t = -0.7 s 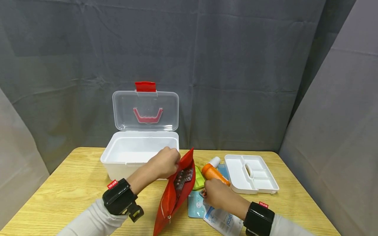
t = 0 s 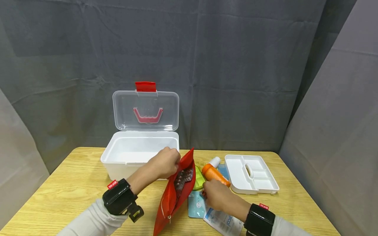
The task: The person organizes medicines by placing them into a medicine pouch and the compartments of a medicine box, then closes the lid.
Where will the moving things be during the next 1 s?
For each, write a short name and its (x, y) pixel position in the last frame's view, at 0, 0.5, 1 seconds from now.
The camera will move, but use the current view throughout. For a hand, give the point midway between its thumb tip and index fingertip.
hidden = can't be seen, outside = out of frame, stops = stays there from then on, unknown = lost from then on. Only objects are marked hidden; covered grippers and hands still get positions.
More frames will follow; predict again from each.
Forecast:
blister pack of red pills: (203, 194) (206, 191) (209, 187)
right hand: (213, 195) (214, 190) (214, 182)

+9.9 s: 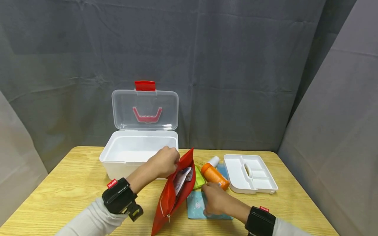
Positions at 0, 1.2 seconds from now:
light blue flat sachet: (204, 206) (210, 215)

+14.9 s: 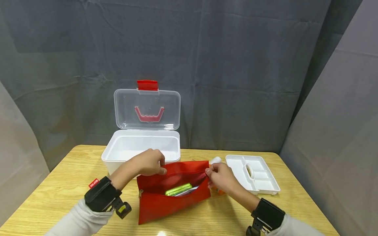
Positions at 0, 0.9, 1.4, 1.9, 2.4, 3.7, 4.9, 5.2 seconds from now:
red zippered medicine pouch: (174, 191) (183, 184) (186, 182) (186, 182) (187, 179) stops
lime green pill case: (178, 189) (186, 184) (188, 178) (187, 179) (190, 179) hidden hidden hidden
left hand: (170, 171) (161, 169) (160, 166) (160, 168) (166, 165) (180, 159) stops
right hand: (212, 172) (223, 176) (229, 175) (227, 174) (225, 164) (176, 170) (176, 170) (178, 169)

